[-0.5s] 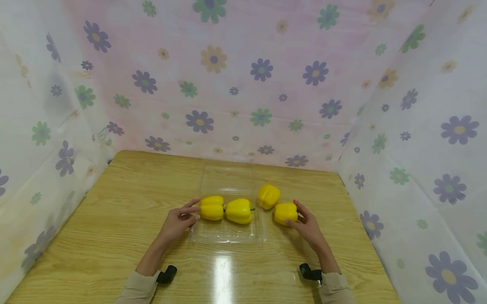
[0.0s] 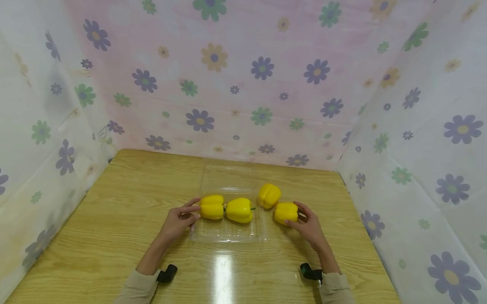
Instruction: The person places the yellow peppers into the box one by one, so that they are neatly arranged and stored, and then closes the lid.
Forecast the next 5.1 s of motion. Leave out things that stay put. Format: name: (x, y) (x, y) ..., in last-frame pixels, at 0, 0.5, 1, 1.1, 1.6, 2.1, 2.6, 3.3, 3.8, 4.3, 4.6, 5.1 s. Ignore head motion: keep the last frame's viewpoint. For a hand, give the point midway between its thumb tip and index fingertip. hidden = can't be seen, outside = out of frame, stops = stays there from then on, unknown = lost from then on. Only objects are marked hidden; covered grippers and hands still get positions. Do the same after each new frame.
yellow bell pepper: (286, 214) (286, 215) (288, 212) (288, 211) (285, 209) (278, 212) (265, 219) (250, 222) (243, 223) (235, 225) (227, 224) (218, 224)
right hand: (295, 212) (295, 213) (296, 212) (296, 212) (294, 210) (287, 214) (274, 222) (259, 223) (252, 224) (244, 226) (236, 225) (226, 225)

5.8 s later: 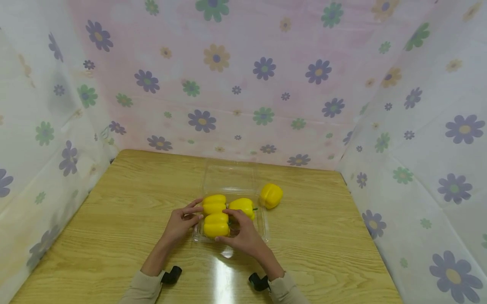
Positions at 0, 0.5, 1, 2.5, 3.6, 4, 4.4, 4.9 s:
right hand: (222, 226) (223, 224) (222, 224) (267, 204) (283, 194) (282, 194) (281, 196) (277, 195)

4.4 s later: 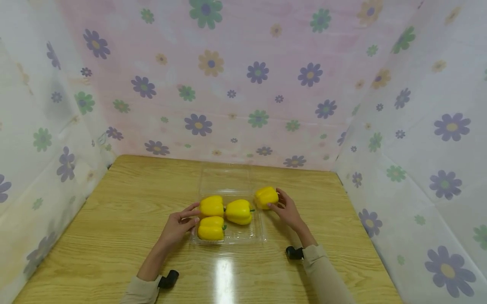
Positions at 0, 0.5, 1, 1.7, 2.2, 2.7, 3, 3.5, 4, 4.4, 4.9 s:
yellow bell pepper: (266, 198) (266, 198) (266, 197) (266, 199) (267, 199) (269, 199) (269, 200) (270, 200) (273, 201) stops
right hand: (277, 197) (274, 196) (275, 195) (275, 195) (275, 198) (277, 198) (278, 199) (279, 199) (281, 201) (283, 203) (281, 207)

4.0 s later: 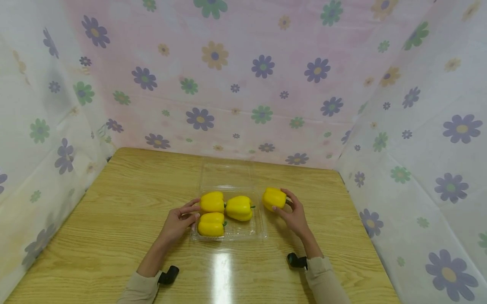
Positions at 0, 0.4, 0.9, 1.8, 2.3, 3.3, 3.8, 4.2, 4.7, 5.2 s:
yellow bell pepper: (275, 199) (277, 201) (275, 203) (265, 212) (254, 218) (243, 220) (241, 222) stops
right hand: (282, 199) (285, 201) (283, 205) (273, 214) (263, 220) (250, 219) (247, 221) stops

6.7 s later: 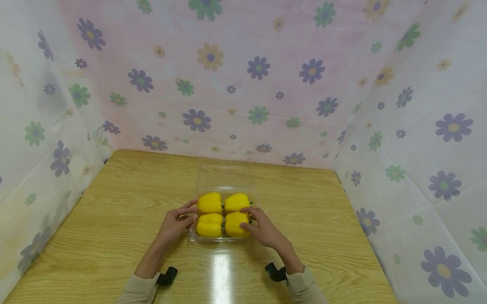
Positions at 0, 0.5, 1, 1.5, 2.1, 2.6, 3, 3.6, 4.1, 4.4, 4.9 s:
right hand: (244, 220) (243, 223) (242, 222) (252, 218) (267, 208) (264, 202) (263, 198) (262, 193) (260, 186) (260, 183) (261, 181)

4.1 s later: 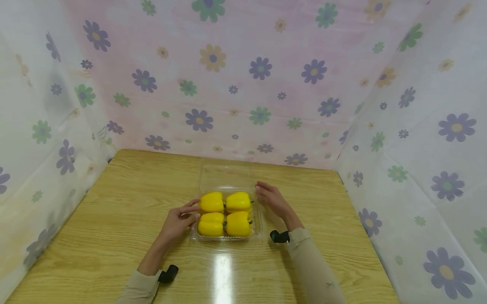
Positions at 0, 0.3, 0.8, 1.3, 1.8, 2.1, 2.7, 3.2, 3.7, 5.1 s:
right hand: (262, 186) (262, 183) (263, 181) (265, 175) (263, 171) (264, 169) (267, 172) (268, 174) (270, 176) (272, 188)

